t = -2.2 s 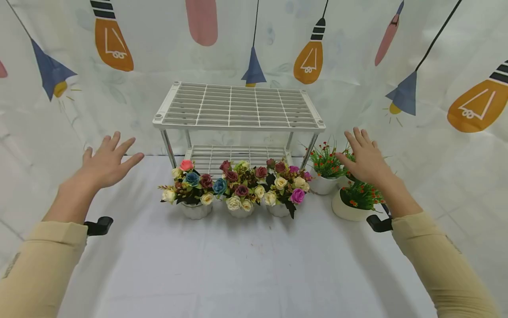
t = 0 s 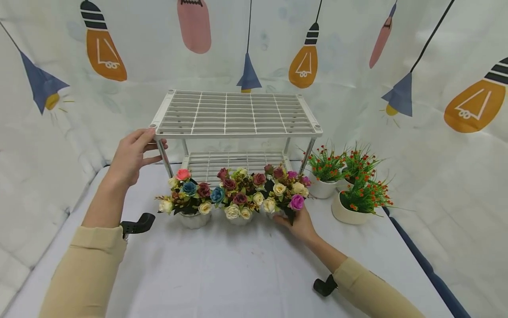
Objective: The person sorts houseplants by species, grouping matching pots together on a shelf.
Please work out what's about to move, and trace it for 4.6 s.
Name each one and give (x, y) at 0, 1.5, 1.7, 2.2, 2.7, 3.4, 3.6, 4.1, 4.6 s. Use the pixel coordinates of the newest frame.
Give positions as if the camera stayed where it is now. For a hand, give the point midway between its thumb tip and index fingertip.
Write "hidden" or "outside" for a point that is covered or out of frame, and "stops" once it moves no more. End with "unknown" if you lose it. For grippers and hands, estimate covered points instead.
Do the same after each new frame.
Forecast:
white pot of magenta and cream roses: (284, 195) (287, 175) (283, 172) (280, 166) stops
right hand: (272, 207) (271, 188) (268, 184) (269, 177) (273, 179) (254, 208) (242, 209) (233, 205) (233, 206)

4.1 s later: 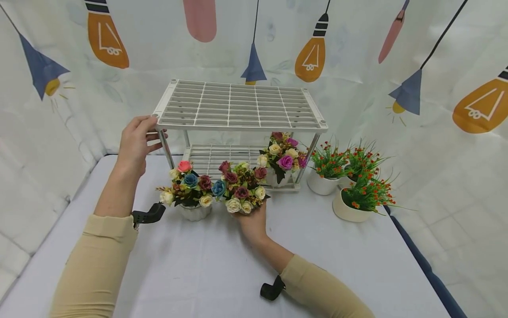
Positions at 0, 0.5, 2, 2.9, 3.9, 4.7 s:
white pot of mauve, cream and blue roses: (240, 190) (240, 190) (245, 160) stops
right hand: (234, 200) (234, 200) (237, 169) (237, 182) (198, 204) (183, 200)

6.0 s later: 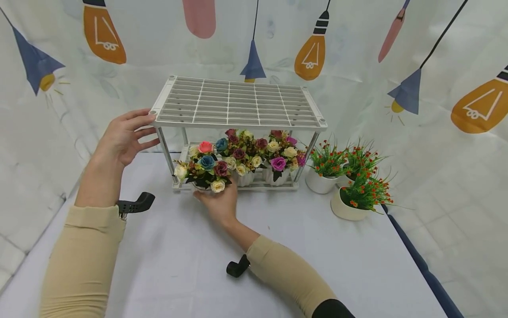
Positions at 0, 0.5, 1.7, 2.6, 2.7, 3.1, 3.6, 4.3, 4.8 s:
white pot of coral, blue and cream roses: (205, 169) (201, 160) stops
right hand: (194, 179) (192, 170) (223, 203) (327, 211) (331, 210) (347, 207) (355, 200) (352, 200) (344, 205)

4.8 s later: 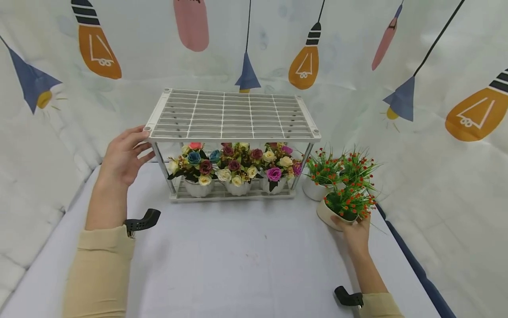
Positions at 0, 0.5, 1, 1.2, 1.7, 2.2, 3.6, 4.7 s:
cream pot of grass with orange flowers: (344, 207) (344, 207) (353, 203) (360, 194) (345, 162) (327, 136) (197, 95) (187, 92)
right hand: (340, 212) (340, 213) (349, 210) (356, 201) (345, 168) (323, 142) (191, 100) (213, 155)

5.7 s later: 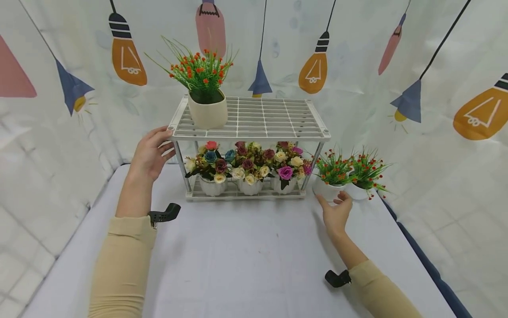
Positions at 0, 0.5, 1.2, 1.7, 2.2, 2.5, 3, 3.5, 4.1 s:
white pot of grass with orange flowers: (332, 179) (331, 179) (331, 178) (331, 180) (333, 180) (343, 177) (357, 172) (366, 158) (361, 125)
right hand: (323, 194) (327, 187) (327, 183) (326, 184) (328, 185) (335, 183) (348, 176) (358, 162) (351, 132)

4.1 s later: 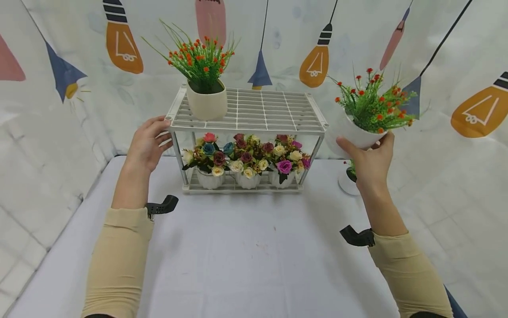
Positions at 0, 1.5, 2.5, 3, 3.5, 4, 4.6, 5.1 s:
white pot of grass with orange flowers: (366, 120) (263, 83) (249, 83) stops
right hand: (353, 128) (254, 89) (244, 88) (274, 112) (313, 154) (331, 185) (350, 191) (352, 184)

